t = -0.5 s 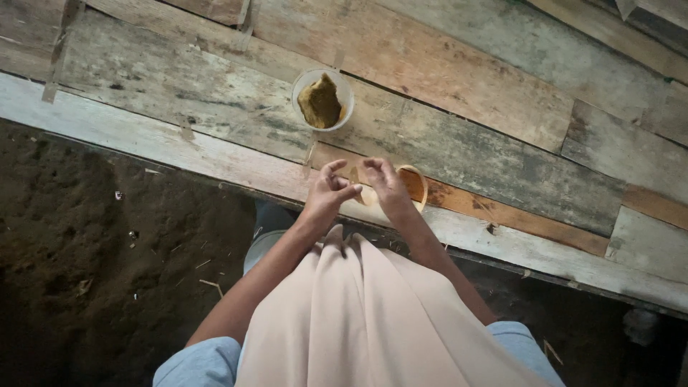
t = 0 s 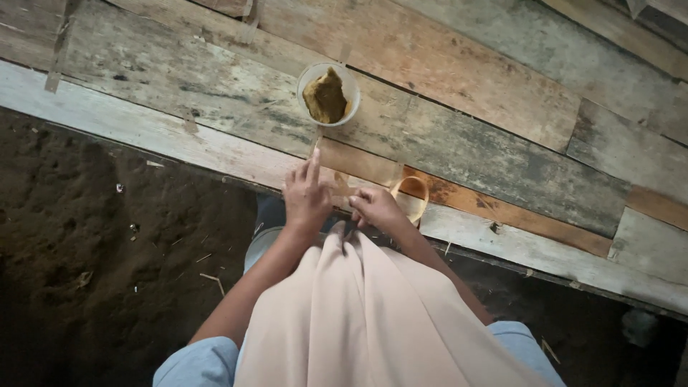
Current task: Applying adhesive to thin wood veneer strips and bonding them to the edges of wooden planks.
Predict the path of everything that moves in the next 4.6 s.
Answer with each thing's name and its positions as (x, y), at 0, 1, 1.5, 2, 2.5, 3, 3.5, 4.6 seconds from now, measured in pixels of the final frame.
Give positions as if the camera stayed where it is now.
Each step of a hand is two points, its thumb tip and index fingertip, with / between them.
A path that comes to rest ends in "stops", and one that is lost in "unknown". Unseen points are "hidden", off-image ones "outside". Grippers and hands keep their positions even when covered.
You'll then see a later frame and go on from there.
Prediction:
thin tan tape roll: (411, 198) (411, 198) (422, 180) (437, 192) (437, 192) (437, 192) (437, 192) hidden
left hand: (325, 189)/(319, 149) (347, 213)/(352, 194) (351, 218)/(357, 200) (345, 182)/(322, 141) (342, 177)/(323, 140) (343, 181)/(352, 147) (399, 184)/(409, 162) (378, 171)/(398, 146)
right hand: (350, 200)/(350, 206) (354, 202)/(358, 209) (368, 177)/(375, 167) (346, 194)/(367, 165) (345, 189)/(368, 158) (389, 175)/(392, 159) (410, 161)/(419, 149) (440, 147)/(446, 138)

